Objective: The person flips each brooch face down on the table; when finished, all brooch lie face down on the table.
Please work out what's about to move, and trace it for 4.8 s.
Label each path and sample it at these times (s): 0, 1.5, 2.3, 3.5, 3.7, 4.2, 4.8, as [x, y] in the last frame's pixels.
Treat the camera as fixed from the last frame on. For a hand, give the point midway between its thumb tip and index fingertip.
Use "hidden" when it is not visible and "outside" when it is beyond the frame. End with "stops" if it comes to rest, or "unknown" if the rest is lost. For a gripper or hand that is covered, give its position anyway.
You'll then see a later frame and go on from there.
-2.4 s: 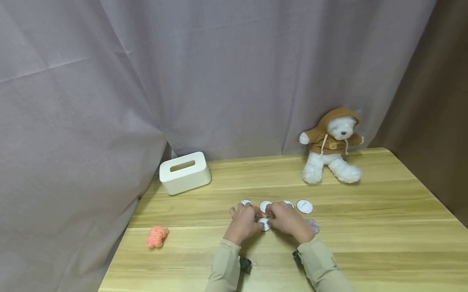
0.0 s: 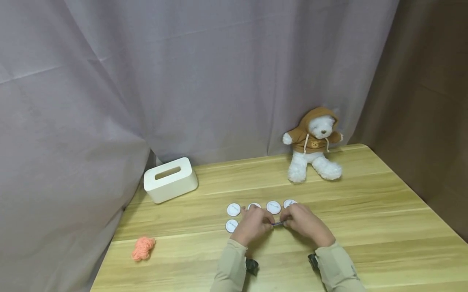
left hand: [280, 225] [275, 223] [286, 212] [297, 228] [296, 227] [295, 224] [292, 219]
right hand: [290, 222] [285, 224] [293, 213] [308, 227] [307, 227] [304, 224] [303, 223]

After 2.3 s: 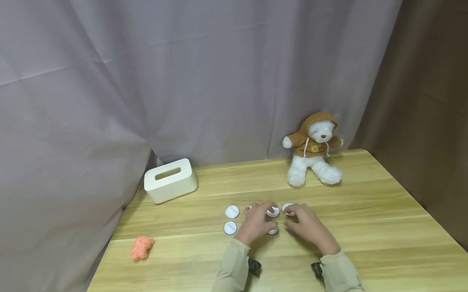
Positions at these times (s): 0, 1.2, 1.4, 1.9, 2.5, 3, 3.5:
left hand: [284, 215] [295, 231] [294, 231] [293, 227] stops
right hand: [291, 216] [306, 231] [305, 231] [302, 228] stops

